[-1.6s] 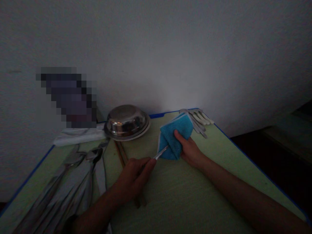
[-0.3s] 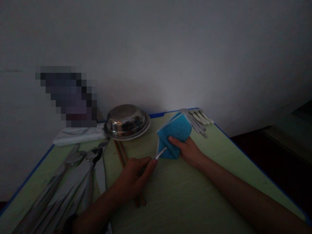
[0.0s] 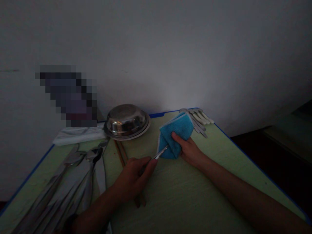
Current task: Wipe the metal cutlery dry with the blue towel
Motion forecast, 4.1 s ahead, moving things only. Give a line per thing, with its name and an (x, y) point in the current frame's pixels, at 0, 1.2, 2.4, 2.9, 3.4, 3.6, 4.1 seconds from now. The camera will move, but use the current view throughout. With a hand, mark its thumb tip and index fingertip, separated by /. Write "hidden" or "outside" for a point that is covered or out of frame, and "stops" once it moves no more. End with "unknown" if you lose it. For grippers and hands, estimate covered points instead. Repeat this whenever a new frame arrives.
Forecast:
blue towel: (175, 136) (175, 136) (168, 102) (161, 130) (150, 134) (153, 132) (153, 126)
small metal spoon: (161, 152) (161, 153) (131, 124) (122, 132) (113, 140) (114, 139) (108, 127)
left hand: (156, 162)/(149, 178) (157, 163)/(149, 177) (103, 136)/(120, 131) unknown
right hand: (173, 134)/(169, 130) (174, 133)/(170, 130) (166, 116)/(158, 107) (161, 146)/(150, 130) (156, 129)/(141, 122) (152, 121)/(142, 118) (155, 109)/(144, 105)

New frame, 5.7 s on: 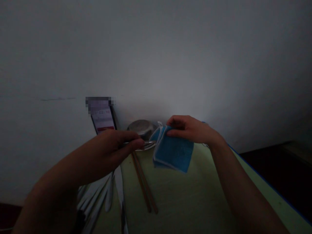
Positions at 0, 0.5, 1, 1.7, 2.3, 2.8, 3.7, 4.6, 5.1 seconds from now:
blue towel: (173, 148) (177, 154) (177, 150) (186, 154) (179, 163) (170, 163) (184, 153) (178, 152) (180, 151)
small metal spoon: (150, 142) (151, 142) (152, 141) (153, 172) (153, 161) (169, 153) (154, 146) (154, 145) (154, 142)
right hand: (168, 136)/(167, 131) (171, 156)/(166, 147) (172, 145)/(169, 143) (184, 151)/(175, 147) (176, 160)/(174, 157) (166, 160)/(167, 157) (179, 149)/(180, 149) (173, 147)/(173, 146) (175, 145)/(174, 145)

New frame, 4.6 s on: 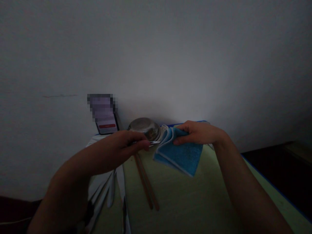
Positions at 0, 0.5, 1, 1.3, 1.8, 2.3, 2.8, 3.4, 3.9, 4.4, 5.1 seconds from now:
blue towel: (179, 151) (182, 150) (173, 146) (173, 137) (172, 121) (173, 134) (175, 136) (172, 133) (172, 134) (174, 137) (177, 138)
small metal spoon: (155, 143) (156, 141) (150, 137) (147, 132) (153, 127) (150, 131) (150, 130) (151, 130) (149, 133) (150, 133) (153, 133)
left hand: (150, 145)/(149, 150) (146, 146)/(145, 151) (144, 140)/(143, 146) (146, 137)/(146, 144) (148, 131)/(147, 139) (148, 135)/(144, 146) (151, 135)/(147, 145) (148, 134)/(145, 143) (145, 136)/(142, 145) (146, 135)/(146, 143) (148, 135)/(145, 144)
right hand: (175, 146)/(174, 145) (177, 144)/(175, 144) (168, 137)/(168, 138) (170, 127)/(170, 130) (174, 114)/(171, 115) (173, 128)/(166, 123) (169, 132)/(166, 127) (170, 128)/(169, 120) (171, 127)/(166, 123) (170, 131)/(167, 129) (173, 129)/(171, 131)

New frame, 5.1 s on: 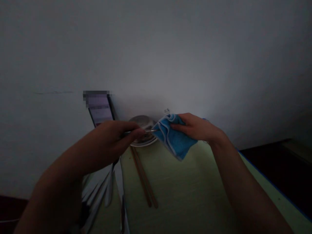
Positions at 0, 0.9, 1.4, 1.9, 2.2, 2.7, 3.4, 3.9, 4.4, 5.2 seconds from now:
blue towel: (175, 136) (178, 147) (180, 143) (181, 143) (193, 152) (181, 154) (163, 145) (161, 131) (168, 137) (168, 147)
small metal spoon: (151, 131) hidden hidden (146, 135) (152, 138) (152, 139) (136, 132) (127, 127) (140, 128) (140, 129)
right hand: (170, 126)/(168, 129) (171, 146)/(166, 140) (178, 136)/(173, 134) (185, 147)/(167, 125) (190, 147)/(169, 126) (174, 145)/(168, 141) (158, 137)/(156, 135) (163, 109)/(163, 118) (165, 134)/(159, 125) (162, 135)/(163, 137)

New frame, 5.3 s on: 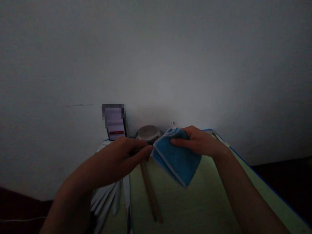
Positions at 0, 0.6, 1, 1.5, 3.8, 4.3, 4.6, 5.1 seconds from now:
blue towel: (177, 155) (172, 145) (173, 156) (175, 149) (173, 133) (172, 146) (174, 143) (181, 157)
small metal spoon: (151, 140) (151, 140) (151, 148) (151, 146) (149, 140) (151, 142) (153, 142) (155, 152)
left hand: (154, 150)/(147, 163) (152, 146)/(145, 160) (147, 146)/(139, 163) (148, 148)/(142, 162) (142, 142)/(135, 159) (148, 145)/(141, 159) (149, 146)/(143, 158) (150, 151)/(141, 164)
right hand: (171, 143)/(173, 148) (174, 131)/(171, 128) (167, 153)/(159, 140) (170, 136)/(171, 141) (177, 120)/(171, 121) (167, 143)/(167, 136) (170, 139)/(168, 137) (180, 155)/(176, 153)

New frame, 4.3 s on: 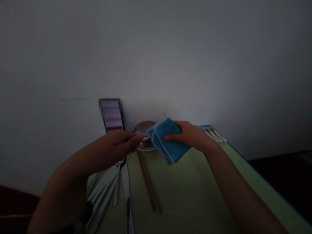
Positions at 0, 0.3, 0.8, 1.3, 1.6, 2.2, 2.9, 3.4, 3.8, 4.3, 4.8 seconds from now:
blue towel: (169, 140) (170, 138) (177, 151) (184, 153) (178, 154) (180, 154) (176, 134) (177, 152) (177, 150) (176, 133) (166, 131)
small metal spoon: (148, 136) (149, 137) (152, 146) (154, 148) (156, 150) (150, 147) (155, 133) (155, 142) (151, 143) (149, 119) (147, 117)
left hand: (145, 140)/(139, 153) (145, 141)/(140, 152) (147, 145)/(138, 158) (146, 153)/(145, 159) (154, 152)/(145, 166) (141, 149)/(138, 158) (153, 141)/(147, 152) (156, 145)/(148, 157) (156, 147)/(155, 150) (146, 130)/(140, 138) (155, 128)/(148, 139)
right hand: (164, 138)/(164, 131) (166, 134)/(165, 132) (177, 149)/(173, 147) (179, 153)/(178, 151) (174, 155)/(175, 154) (176, 154)/(176, 153) (174, 128)/(177, 135) (172, 149)/(174, 148) (170, 146)/(171, 146) (176, 117)/(171, 126) (172, 129)/(172, 118)

